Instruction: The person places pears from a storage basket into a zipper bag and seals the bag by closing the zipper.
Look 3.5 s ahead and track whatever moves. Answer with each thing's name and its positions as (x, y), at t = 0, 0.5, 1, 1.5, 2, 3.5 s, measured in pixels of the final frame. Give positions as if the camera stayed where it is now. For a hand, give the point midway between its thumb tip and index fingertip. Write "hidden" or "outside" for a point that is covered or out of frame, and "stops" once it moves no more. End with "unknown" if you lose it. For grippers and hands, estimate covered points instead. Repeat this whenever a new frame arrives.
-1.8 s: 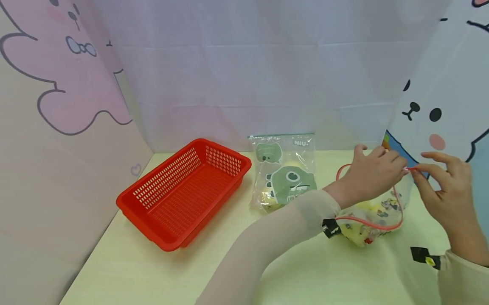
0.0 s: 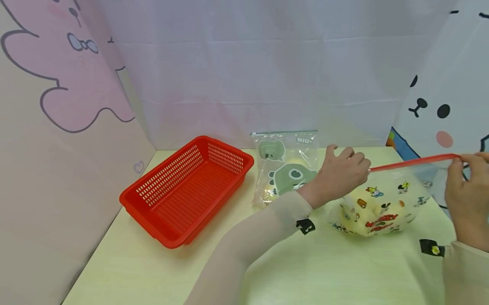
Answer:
Mickey Mouse zipper bag with pears: (388, 197) (390, 196) (390, 196) (389, 198) (387, 202) (380, 183)
left hand: (363, 167) (345, 166) (332, 163) (329, 167) (336, 179) (348, 199)
right hand: (461, 156) (468, 158) (476, 165) (474, 169) (461, 174) (384, 195)

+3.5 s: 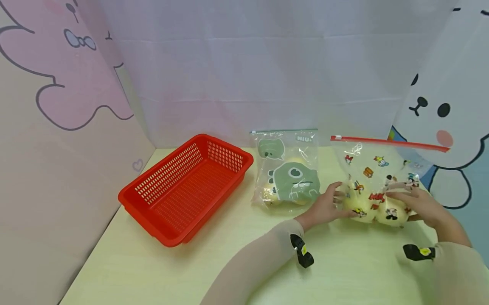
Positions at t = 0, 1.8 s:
Mickey Mouse zipper bag with pears: (380, 182) (354, 174)
left hand: (348, 198) (325, 176)

